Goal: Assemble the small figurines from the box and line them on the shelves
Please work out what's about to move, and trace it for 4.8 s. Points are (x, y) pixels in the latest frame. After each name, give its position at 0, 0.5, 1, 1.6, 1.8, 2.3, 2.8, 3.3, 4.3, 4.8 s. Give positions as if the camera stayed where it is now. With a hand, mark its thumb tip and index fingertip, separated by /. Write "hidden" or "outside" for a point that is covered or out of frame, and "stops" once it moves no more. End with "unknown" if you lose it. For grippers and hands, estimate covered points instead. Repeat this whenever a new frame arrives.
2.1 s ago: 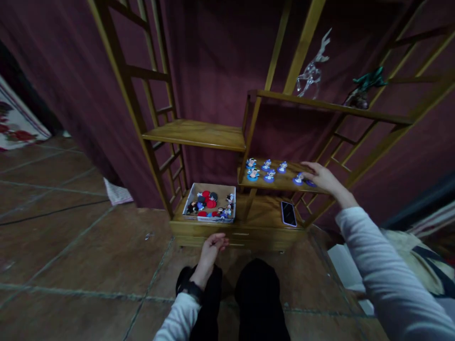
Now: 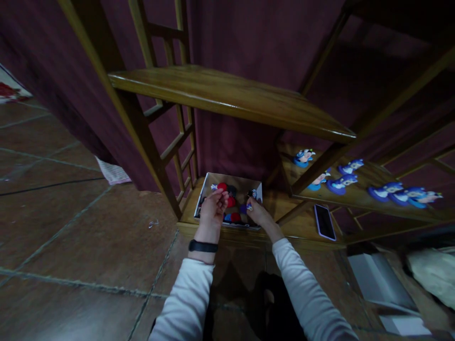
small purple and white figurine: (250, 207) (246, 205) (258, 206) (255, 199) (256, 200) (255, 200) (255, 199) (253, 201) (249, 199) (249, 197)
left hand: (223, 195)/(223, 190) (235, 201)/(236, 201) (240, 204)/(238, 200) (247, 205)/(246, 204) (245, 203)/(244, 203) (246, 202)/(245, 203) (248, 202)/(246, 204) (245, 203)/(244, 206) (243, 205)/(240, 206) (244, 200)/(242, 200)
right hand: (249, 211)/(245, 207) (245, 207)/(241, 207) (259, 203)/(260, 199) (256, 203)/(255, 194) (255, 204)/(255, 194) (254, 204)/(254, 194) stops

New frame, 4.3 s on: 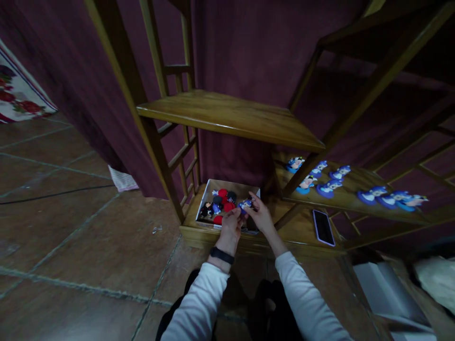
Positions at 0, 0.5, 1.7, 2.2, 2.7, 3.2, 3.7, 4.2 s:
left hand: (241, 209)/(238, 210) (242, 205)/(240, 205) (238, 209)/(236, 206) (243, 206)/(241, 201) (243, 206)/(240, 198) (241, 206)/(239, 205) stops

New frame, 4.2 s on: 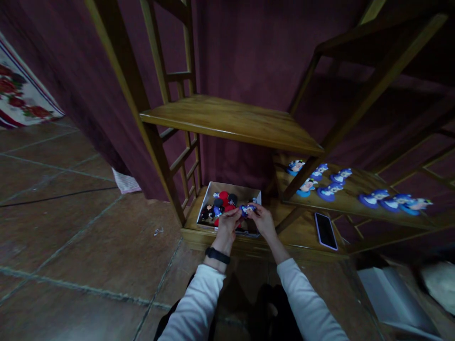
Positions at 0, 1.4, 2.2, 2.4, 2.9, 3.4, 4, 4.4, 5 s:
small purple and white figurine: (250, 207) (246, 204) (259, 233) (270, 263) (285, 296) (282, 294) (287, 306) (286, 292) (297, 297)
round purple figurine base: (245, 211) (244, 210) (259, 241) (269, 271) (285, 309) (282, 307) (285, 315) (277, 299) (292, 296)
left hand: (243, 210)/(241, 210) (240, 208)/(239, 207) (254, 236)/(252, 235) (264, 264)/(262, 261) (279, 300)/(279, 295) (277, 296)/(276, 293) (290, 322)/(281, 292) (281, 307)/(282, 287) (279, 315)/(288, 291)
right hand: (248, 211)/(247, 205) (244, 214)/(243, 206) (268, 239)/(262, 233) (280, 270)/(273, 259) (300, 315)/(290, 299) (294, 313)/(292, 302) (294, 325)/(291, 305) (287, 309)/(284, 295) (288, 312)/(290, 289)

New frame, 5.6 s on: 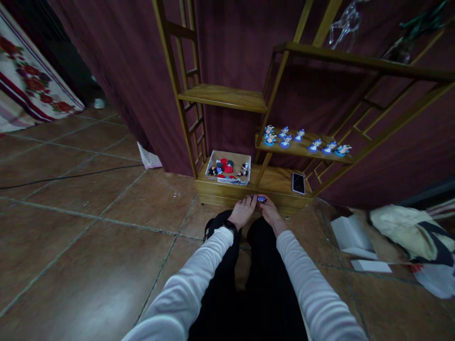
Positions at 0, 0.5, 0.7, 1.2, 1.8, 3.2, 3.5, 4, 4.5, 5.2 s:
small purple and white figurine: (262, 199) (254, 196) (255, 193) (255, 195) (257, 196) (255, 197) (252, 195) (253, 196) (256, 194) (257, 196)
round purple figurine base: (259, 200) (253, 200) (254, 198) (255, 199) (253, 200) (253, 196) (250, 199) (251, 201) (251, 195) (252, 192)
left hand: (252, 206)/(257, 196) (256, 202)/(256, 198) (255, 200)/(256, 198) (253, 200)/(253, 195) stops

